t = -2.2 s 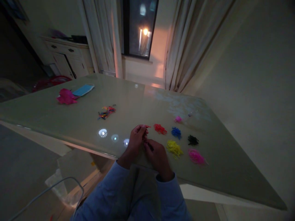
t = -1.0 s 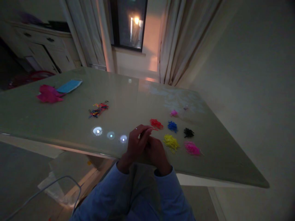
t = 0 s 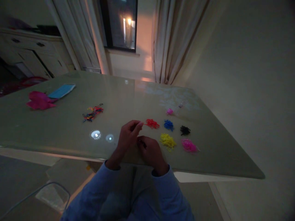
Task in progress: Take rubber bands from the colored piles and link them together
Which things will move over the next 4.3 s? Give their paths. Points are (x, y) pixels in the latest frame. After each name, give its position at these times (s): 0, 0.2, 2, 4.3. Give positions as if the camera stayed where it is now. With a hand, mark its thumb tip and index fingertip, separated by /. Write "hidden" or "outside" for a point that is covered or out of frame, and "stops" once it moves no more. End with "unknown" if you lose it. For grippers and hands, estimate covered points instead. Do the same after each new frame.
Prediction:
right hand: (138, 141)/(134, 141) (138, 142)/(135, 141) (97, 112)/(95, 113) (114, 115)/(114, 118)

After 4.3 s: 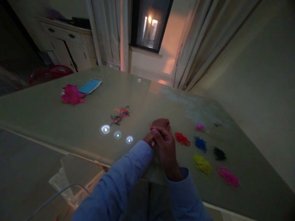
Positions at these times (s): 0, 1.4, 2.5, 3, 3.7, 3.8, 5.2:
red rubber band: (152, 128) (172, 129) (190, 134) (186, 134) (183, 138) (183, 138) hidden
left hand: (169, 126)/(169, 126) (167, 127)/(168, 126) (167, 125)/(168, 125) (167, 125)/(168, 125) (168, 125)/(168, 126) (167, 125)/(168, 126) (126, 115)/(126, 114)
right hand: (154, 129)/(151, 130) (174, 131)/(171, 134) (195, 140)/(191, 139) (189, 137)/(186, 136) (184, 140)/(181, 139) (184, 140)/(181, 140) (158, 153)/(155, 154)

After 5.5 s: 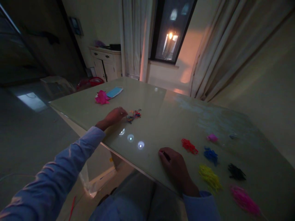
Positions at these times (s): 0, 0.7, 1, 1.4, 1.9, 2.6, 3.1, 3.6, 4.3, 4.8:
red rubber band: hidden hidden hidden (130, 114) (163, 131) (182, 139) (180, 136) (186, 139) (186, 141) hidden
left hand: (125, 115)/(127, 116) (127, 118)/(128, 121) (125, 116)/(128, 118) (128, 114)/(129, 116) (165, 130)/(163, 134) (186, 138)/(181, 141) (182, 137)/(179, 138) (184, 138)/(186, 140) (183, 141)/(185, 142) (163, 132)/(164, 133)

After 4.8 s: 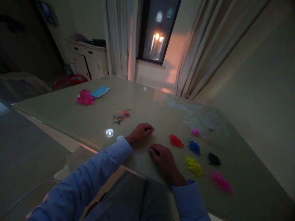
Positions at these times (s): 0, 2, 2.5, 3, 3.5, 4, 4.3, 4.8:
red rubber band: hidden (132, 113) (138, 112) (158, 134) (168, 139) (181, 142) (180, 140) hidden
right hand: (150, 150)/(149, 151) (133, 113)/(131, 113) (137, 111)/(137, 112) (161, 135)/(161, 136) (170, 140)/(169, 141) (182, 143)/(180, 144) (182, 142)/(179, 143) (175, 145)/(174, 146)

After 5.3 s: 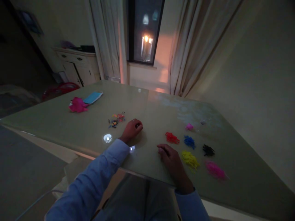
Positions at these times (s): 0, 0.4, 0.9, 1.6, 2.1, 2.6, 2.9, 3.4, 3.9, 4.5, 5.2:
red rubber band: hidden hidden hidden hidden hidden (150, 124) (172, 131) (174, 133) (170, 135) hidden hidden
left hand: (141, 125)/(142, 127) (123, 118)/(124, 119) (117, 114)/(119, 114) (118, 114)/(119, 116) (118, 112)/(119, 113) (149, 123)/(148, 127) (170, 131)/(168, 135) (174, 132)/(172, 135) (168, 137)/(168, 139) (143, 136)/(145, 138) (138, 136)/(142, 135)
right hand: (160, 148)/(157, 147) (160, 150)/(156, 148) (159, 150)/(156, 149) (159, 151)/(156, 150) (159, 150)/(156, 150) (159, 151)/(155, 150) (159, 152)/(155, 150) (158, 152)/(154, 150) (158, 152)/(154, 152) (159, 150)/(156, 149) (139, 123)/(136, 122)

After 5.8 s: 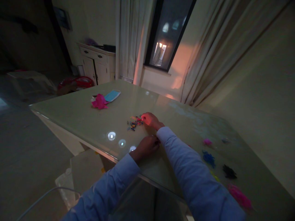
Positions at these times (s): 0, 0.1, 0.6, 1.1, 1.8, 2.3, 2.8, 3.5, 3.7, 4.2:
red rubber band: hidden hidden (142, 119) (147, 119) (184, 144) (199, 157) (202, 160) (202, 162) (204, 158) (197, 150)
left hand: (157, 144)/(160, 145) (157, 145)/(160, 145) (157, 144)/(159, 145) (156, 143)/(160, 143) (156, 142)/(159, 142) (158, 140)/(158, 141) (159, 140)/(158, 140) stops

